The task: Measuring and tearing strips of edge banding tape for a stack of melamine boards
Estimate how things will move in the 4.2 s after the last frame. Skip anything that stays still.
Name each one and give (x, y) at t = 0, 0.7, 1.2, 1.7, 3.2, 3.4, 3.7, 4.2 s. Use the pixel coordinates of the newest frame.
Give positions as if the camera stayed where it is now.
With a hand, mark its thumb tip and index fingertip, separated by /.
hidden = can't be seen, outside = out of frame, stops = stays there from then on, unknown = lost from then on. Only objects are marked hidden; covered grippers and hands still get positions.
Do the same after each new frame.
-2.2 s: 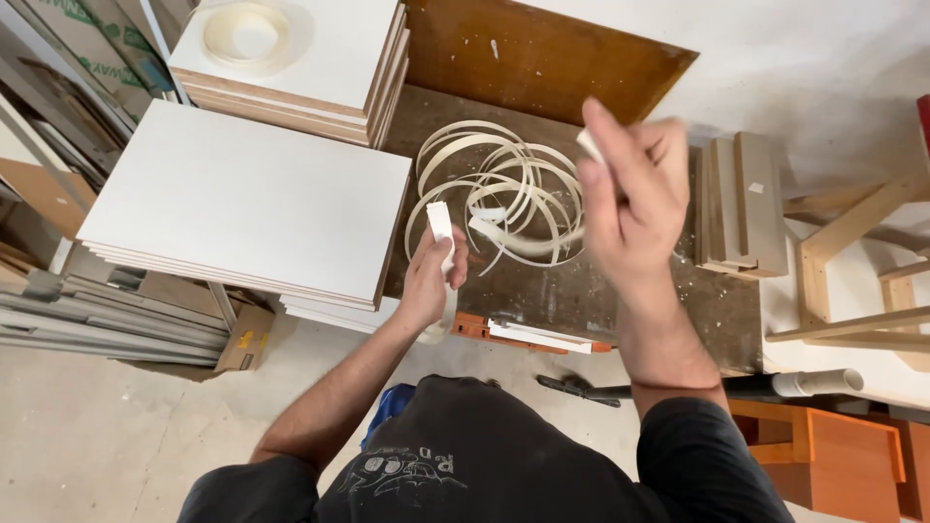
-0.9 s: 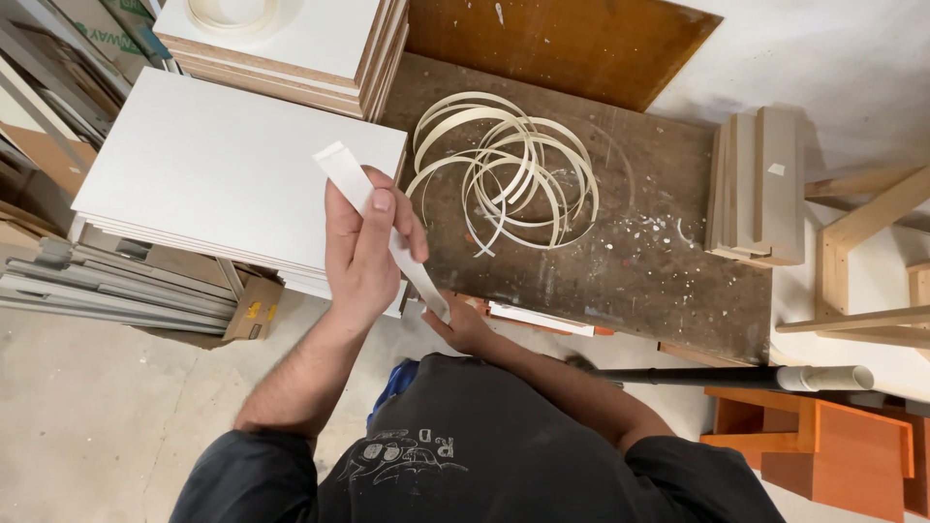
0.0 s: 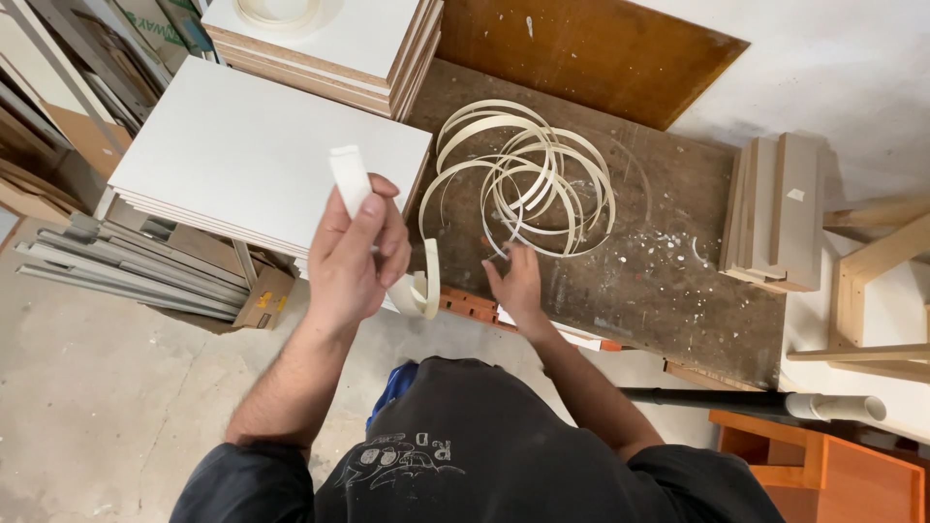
bundle of white edge banding strips: (371, 225) (450, 250) (457, 237) (470, 245) (443, 231) (449, 231) stops
white edge banding strip: hidden (569, 119) (544, 391) (476, 289) hidden hidden hidden hidden
white edge banding strip: hidden hidden hidden hidden (646, 130) (633, 152) (633, 126) (674, 201)
left hand: (368, 199)/(386, 188) (456, 241)/(467, 252) (452, 217)/(477, 234) (472, 230)/(492, 227) (453, 236)/(466, 234) (457, 236)/(470, 234) (460, 235)/(474, 232) (459, 232)/(471, 224)
right hand: (484, 262)/(502, 244) (707, 9)/(709, 22) (621, 257)/(624, 241) (475, 225)/(481, 214) outside/(809, 13) outside/(895, 72) outside/(882, 66) (853, 69)/(842, 71)

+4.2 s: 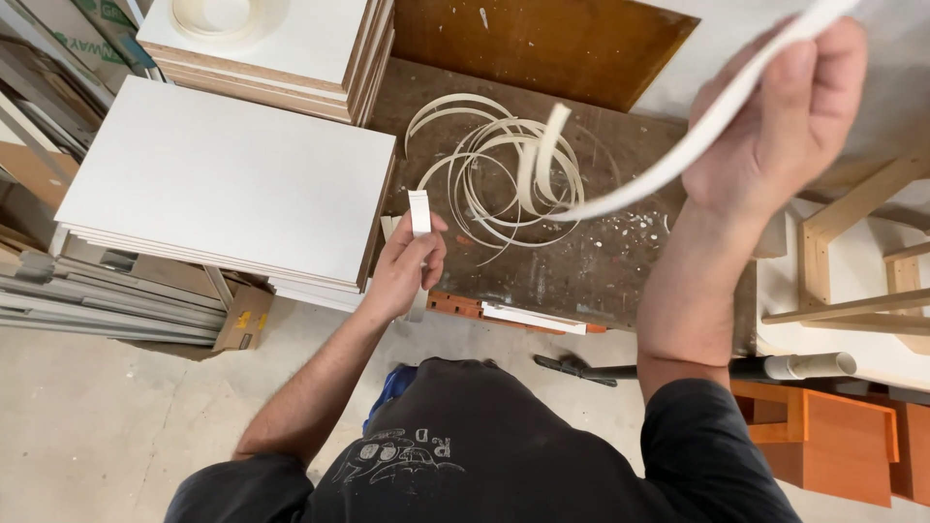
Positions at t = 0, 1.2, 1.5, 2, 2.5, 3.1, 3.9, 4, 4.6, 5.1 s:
bundle of white edge banding strips: (421, 230) (424, 242) (437, 247) (391, 231) (333, 251) (394, 271) (428, 241) (425, 234) (409, 242) (392, 249)
white edge banding strip: (639, 189) (426, 227) hidden hidden hidden hidden hidden hidden hidden hidden
white edge banding strip: hidden hidden hidden hidden hidden (488, 148) (449, 301) (440, 294) hidden hidden
left hand: (431, 235)/(443, 226) (441, 231)/(445, 235) (452, 248)/(451, 251) (348, 166)/(372, 164) (261, 170)/(299, 174) (393, 240)/(414, 237) (417, 219)/(437, 197) (420, 220)/(452, 223) (391, 191)/(413, 202) (370, 212)/(390, 202)
right hand: (800, 44)/(790, 46) (438, 247)/(435, 217) (445, 236)/(445, 231) (412, 288)/(416, 271) (423, 343)/(419, 303) (566, 134)/(566, 133) (461, 244)/(456, 237) (443, 236)/(443, 236) (420, 306)/(427, 263) (435, 304)/(447, 280)

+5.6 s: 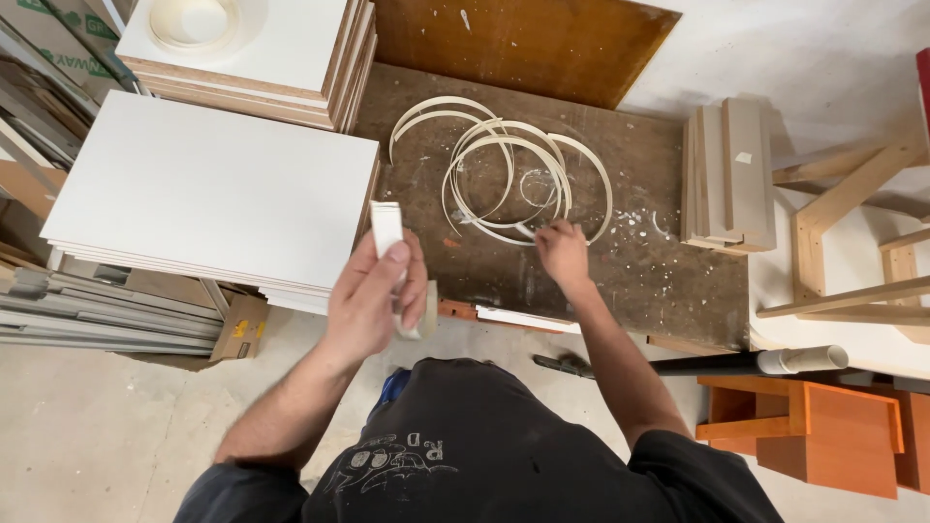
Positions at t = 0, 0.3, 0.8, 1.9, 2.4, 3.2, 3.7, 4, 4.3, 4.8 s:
bundle of white edge banding strips: (392, 261) (423, 242) (434, 236) (339, 268) (388, 239) (438, 261) (373, 241) (274, 328) (369, 261) (378, 237)
white edge banding strip: (609, 196) (667, 174) (431, 287) hidden hidden hidden hidden hidden hidden hidden
white edge banding strip: hidden hidden hidden hidden (618, 105) (452, 297) hidden hidden hidden hidden
white edge banding strip: hidden hidden hidden hidden hidden hidden hidden hidden (499, 153) (536, 49)
left hand: (395, 249)/(420, 254) (428, 233)/(445, 238) (429, 227)/(450, 229) (351, 270)/(376, 272) (399, 229)/(409, 242) (432, 229)/(441, 232) (338, 203)/(361, 198) (219, 290)/(262, 301) (371, 251)/(393, 257) (378, 216)/(397, 224)
right hand: (536, 238)/(537, 235) (716, 149)/(714, 141) (452, 247)/(454, 237) (494, 227)/(475, 210) (707, 51)/(695, 36) (439, 250)/(445, 238) (410, 289)/(417, 269) (435, 306)/(431, 280) (471, 215)/(480, 211) (547, 155)/(535, 136)

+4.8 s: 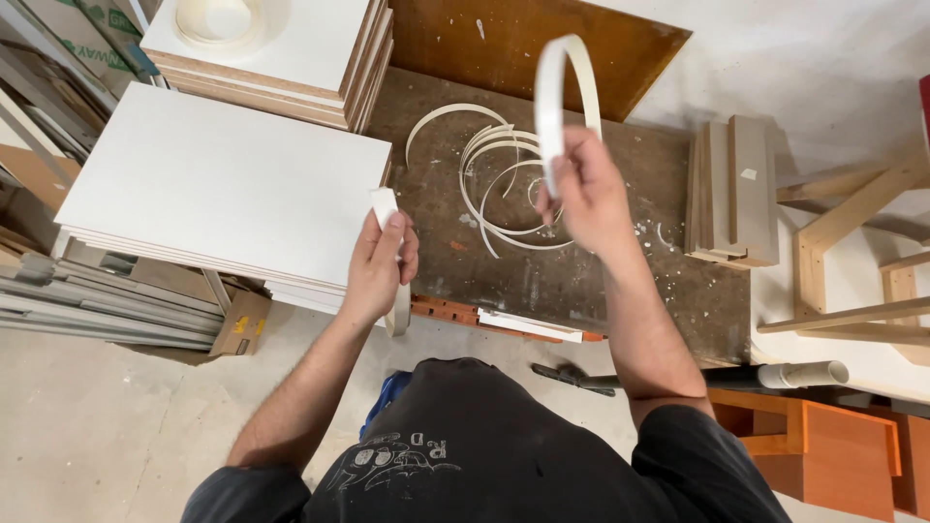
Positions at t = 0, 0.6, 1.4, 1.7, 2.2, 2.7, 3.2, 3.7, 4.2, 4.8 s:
bundle of white edge banding strips: (391, 235) (433, 228) (368, 248) (314, 269) (390, 234) (440, 240) (415, 245) (318, 299) (398, 225) (413, 284)
white edge banding strip: (555, 58) (444, 290) hidden hidden hidden hidden hidden hidden hidden hidden
white edge banding strip: hidden hidden hidden hidden (544, 183) (445, 301) hidden hidden hidden hidden
white edge banding strip: hidden hidden hidden hidden hidden hidden hidden hidden (495, 182) (442, 311)
left hand: (392, 214)/(410, 223) (429, 226)/(453, 209) (352, 214)/(373, 207) (296, 242)/(319, 233) (391, 201)/(410, 210) (434, 222)/(461, 217) (407, 210)/(425, 216) (290, 268)/(308, 260) (405, 202)/(415, 213) (424, 230)/(480, 242)
right hand: (561, 161)/(549, 143) (454, 248)/(434, 229) (415, 306)/(418, 292) (454, 268)/(474, 239) (570, 205)/(573, 196) (458, 233)/(452, 220) (437, 289)/(432, 224) (494, 262)/(490, 242) (558, 230)/(553, 221) (466, 260)/(439, 260)

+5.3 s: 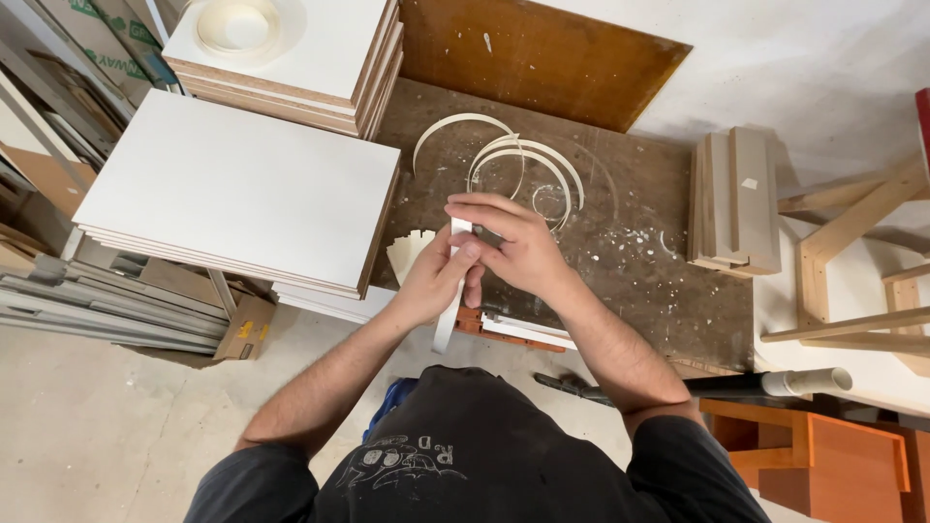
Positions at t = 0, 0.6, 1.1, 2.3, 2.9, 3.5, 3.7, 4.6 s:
bundle of white edge banding strips: (456, 269) (329, 265) (390, 258) (454, 239) (411, 229) (381, 252) (398, 241) (434, 219)
white edge banding strip: (462, 116) (462, 116) (462, 116) (454, 286) hidden hidden hidden hidden
white edge banding strip: hidden hidden hidden hidden (475, 191) (476, 191) (475, 195) (497, 367)
left hand: (471, 243)/(480, 249) (331, 246)/(352, 225) (403, 251)/(415, 238) (460, 218)/(476, 222) (402, 177)/(422, 195) (390, 236)/(407, 254) (408, 225)/(421, 240) (428, 203)/(455, 216)
right hand: (453, 237)/(447, 210) (430, 317)/(424, 302) (491, 214)/(500, 225) (462, 209)/(463, 201) (422, 286)/(423, 262) (572, 227)/(564, 222) (564, 230)/(563, 228) (567, 366)/(540, 383)

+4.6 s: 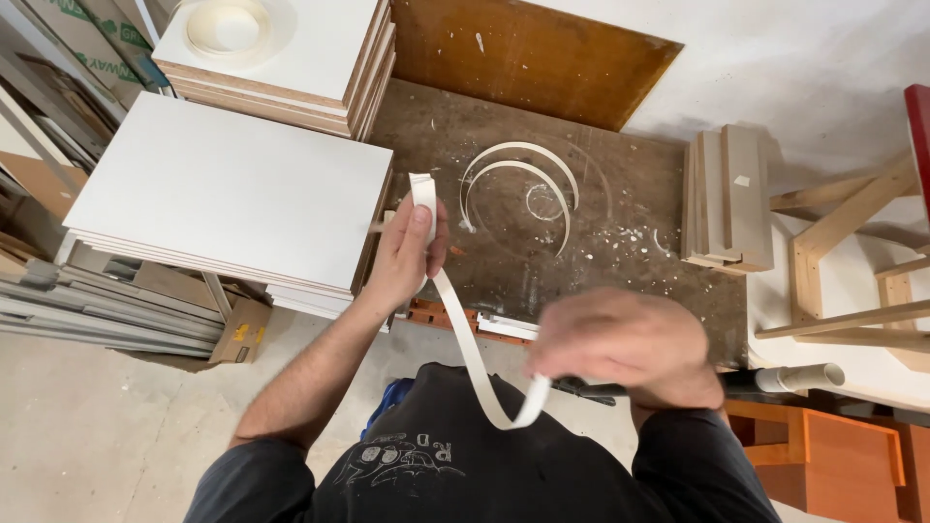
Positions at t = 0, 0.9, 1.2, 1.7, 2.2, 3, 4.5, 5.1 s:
bundle of white edge banding strips: (426, 221) (421, 243) (371, 259) (400, 229) (454, 231) (372, 256) (340, 169) (321, 191)
white edge banding strip: (523, 166) (523, 166) (523, 166) (535, 183) (471, 291) hidden hidden hidden
left hand: (419, 205)/(446, 218) (419, 199)/(438, 221) (360, 234)/(388, 243) (378, 198)/(423, 217) (453, 217)/(484, 222) (375, 224)/(401, 239) (271, 69)/(310, 104) (215, 70)/(269, 101)
right hand: (557, 366)/(531, 384) (408, 321)/(431, 255) (418, 292)/(423, 256) (547, 257)/(549, 253) (471, 234)/(480, 225) (413, 312)/(422, 280) (393, 270)/(417, 214) (399, 290)/(403, 264)

